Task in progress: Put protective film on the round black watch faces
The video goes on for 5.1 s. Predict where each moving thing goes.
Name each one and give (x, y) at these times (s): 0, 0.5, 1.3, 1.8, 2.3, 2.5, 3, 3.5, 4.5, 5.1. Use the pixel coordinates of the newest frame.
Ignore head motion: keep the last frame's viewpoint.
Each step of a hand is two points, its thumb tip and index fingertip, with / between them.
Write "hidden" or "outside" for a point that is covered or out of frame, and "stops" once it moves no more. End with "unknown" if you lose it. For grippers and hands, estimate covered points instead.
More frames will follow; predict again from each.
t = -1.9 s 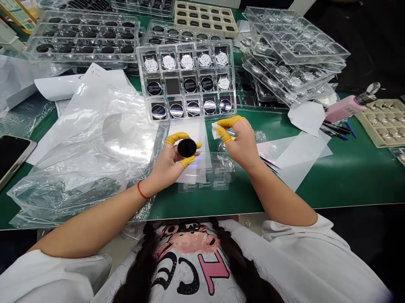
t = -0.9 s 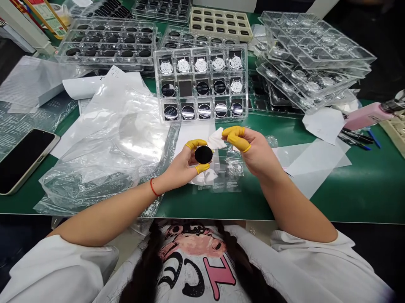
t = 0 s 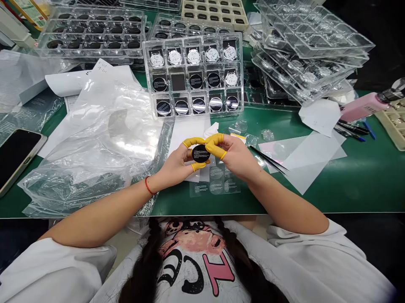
small white and yellow squeegee card: (238, 138) (238, 138) (238, 138) (236, 139) (204, 149) (206, 142) (203, 164) (221, 142) (201, 162) (203, 143)
right hand: (203, 145)/(207, 149) (202, 145)/(207, 149) (203, 145)/(207, 148) (234, 144)/(240, 143) (206, 153)/(205, 151) (209, 145)/(209, 145) (211, 162)/(204, 164) (224, 143)/(222, 139) (208, 160)/(203, 162) (207, 146)/(204, 145)

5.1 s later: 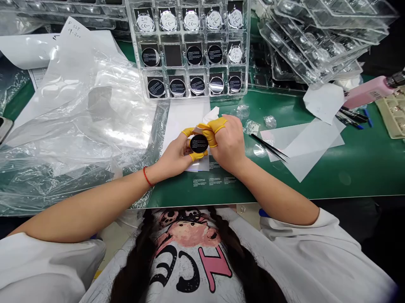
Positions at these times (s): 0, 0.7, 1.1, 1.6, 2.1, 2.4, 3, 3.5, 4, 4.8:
round black watch face: (199, 143) (193, 113) (173, 56) stops
round black watch face: (168, 21) (168, 21) (168, 21) (167, 17) (197, 136) (201, 141) (198, 146) (191, 147) (192, 141) (194, 142)
small white wiping cloth: (212, 114) (212, 114) (212, 114) (212, 114) (212, 114) (212, 114) (212, 114) (188, 151) (192, 132) (195, 136)
small white and yellow squeegee card: (202, 129) (226, 125) (236, 123) stops
clear protective film with white text: (199, 143) (193, 113) (173, 56) stops
left hand: (208, 155)/(202, 134) (206, 149)/(196, 122) (203, 148)/(200, 127) (202, 145)/(202, 130) (205, 146)/(201, 122) (205, 157)/(205, 119) (207, 156)/(202, 136) (204, 157)/(199, 136) (204, 153)/(195, 129) (207, 153)/(196, 131)
right hand: (207, 132)/(203, 132) (189, 106)/(186, 92) (168, 16)/(167, 21) (162, 30)/(165, 22) (203, 136)/(203, 132) (205, 138)/(204, 134) (222, 127)/(221, 123) (192, 148)/(187, 149) (196, 135)/(189, 134) (200, 138)/(194, 138)

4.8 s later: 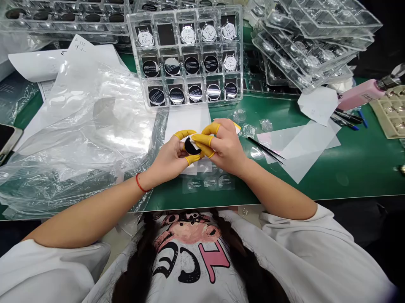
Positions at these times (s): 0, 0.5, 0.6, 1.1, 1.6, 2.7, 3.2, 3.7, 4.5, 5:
round black watch face: (192, 146) (187, 136) (185, 134) (165, 116) (178, 127) (197, 147) stops
small white wiping cloth: (193, 141) (193, 148) (197, 145) (213, 123) stops
left hand: (205, 157)/(195, 136) (202, 153)/(187, 127) (200, 147)/(183, 124) (182, 130)/(165, 106) (191, 142)/(177, 113) (204, 159)/(200, 136) (201, 160)/(195, 136) (205, 160)/(198, 139) stops
right hand: (198, 143)/(192, 143) (196, 151)/(192, 148) (202, 143)/(198, 141) (223, 130)/(221, 112) (229, 117)/(225, 112) (199, 138)/(203, 142) stops

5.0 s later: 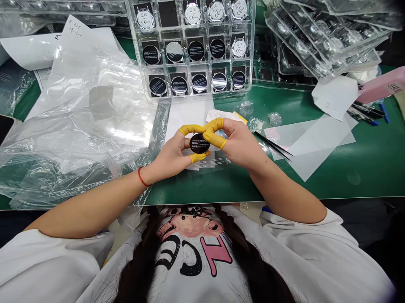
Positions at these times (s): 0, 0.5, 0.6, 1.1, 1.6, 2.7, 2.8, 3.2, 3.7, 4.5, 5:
round black watch face: (199, 143) (199, 143) (198, 141) (195, 137) (195, 137) (196, 138) (194, 135) (194, 135) (196, 137) (179, 67) (167, 16)
round black watch face: (144, 19) (144, 19) (144, 19) (144, 19) (144, 19) (144, 19) (144, 19) (144, 19) (144, 19) (144, 19) (158, 34)
small white and yellow squeegee card: (240, 119) (240, 119) (240, 119) (236, 111) (194, 142) (196, 134) (192, 143) (198, 143) (228, 114) stops
clear protective film with white text: (199, 143) (199, 143) (198, 141) (194, 137) (194, 137) (195, 138) (193, 136) (193, 135) (195, 136) hidden hidden
left hand: (208, 156)/(203, 133) (208, 155)/(201, 132) (207, 153)/(200, 132) (205, 149)/(196, 129) (203, 147)/(197, 129) (207, 149)/(199, 128) (205, 150)/(198, 128) (203, 150)/(196, 127) (204, 147)/(196, 123) (199, 144)/(197, 124) (182, 123)/(194, 119)
right hand: (201, 135)/(205, 136) (204, 132)/(206, 132) (215, 124)/(215, 120) (233, 115)/(243, 117) (201, 146)/(197, 142) (205, 134)/(196, 133) (205, 140)/(194, 142) (212, 139)/(205, 137) (203, 124)/(197, 111) (150, 11)/(144, 7) (154, 41)/(157, 32)

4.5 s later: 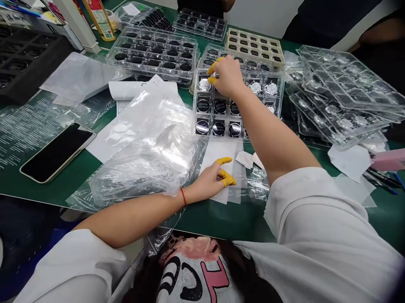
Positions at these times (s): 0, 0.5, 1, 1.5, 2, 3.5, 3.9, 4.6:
round black watch face: (223, 116) (221, 84) stops
round black watch face: (204, 84) (224, 102) (233, 175) (231, 179) (227, 173) (231, 173) stops
small white wiping cloth: (244, 159) (244, 159) (244, 159) (244, 159) (249, 159) (233, 186) (247, 169) (237, 170)
left hand: (232, 180)/(230, 161) (227, 162)/(231, 158) (244, 193)/(240, 157) (243, 196)/(239, 170) (241, 189)/(232, 162) (240, 191)/(235, 166) (245, 190)/(236, 166) (247, 189)/(233, 161)
right hand: (211, 80)/(206, 76) (221, 106)/(224, 101) (238, 172)/(238, 166) (232, 182)/(236, 177) (255, 172)/(257, 171) (237, 190)/(229, 184) (249, 171)/(241, 165) (244, 175)/(234, 172)

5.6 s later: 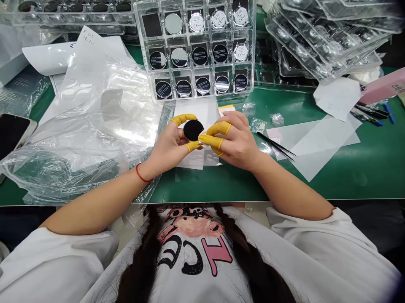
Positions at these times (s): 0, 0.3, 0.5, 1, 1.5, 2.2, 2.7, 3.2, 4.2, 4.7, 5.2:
round black watch face: (193, 130) (192, 128) (192, 129) (194, 130) (203, 141) (203, 142) (202, 140) (200, 138) stops
small white wiping cloth: (202, 138) (211, 129) (223, 119) (222, 118) hidden hidden hidden hidden hidden hidden hidden
small white and yellow squeegee card: (227, 109) (227, 109) (227, 109) (227, 109) (227, 109) (227, 109) (227, 109) (227, 109) (207, 133) (198, 141) (196, 142)
clear protective film with white text: hidden hidden hidden (218, 121) (204, 141) (203, 142) (202, 140) (200, 138) stops
left hand: (209, 147)/(194, 120) (208, 142)/(193, 118) (206, 143)/(192, 118) (207, 144)/(194, 121) (212, 155)/(206, 130) (212, 155)/(205, 130) (212, 155)/(204, 129) (210, 150)/(201, 128) (210, 151)/(201, 130) (209, 149)/(199, 130) (206, 150)/(199, 130)
right hand: (207, 144)/(198, 143) (214, 130)/(208, 128) (224, 120)/(218, 112) (219, 127)/(222, 127) (208, 133)/(209, 135) (208, 133)/(210, 134) (213, 129)/(212, 128) (218, 130)/(216, 124) (209, 135)/(210, 138) (204, 144)/(201, 142) (204, 143)/(200, 142)

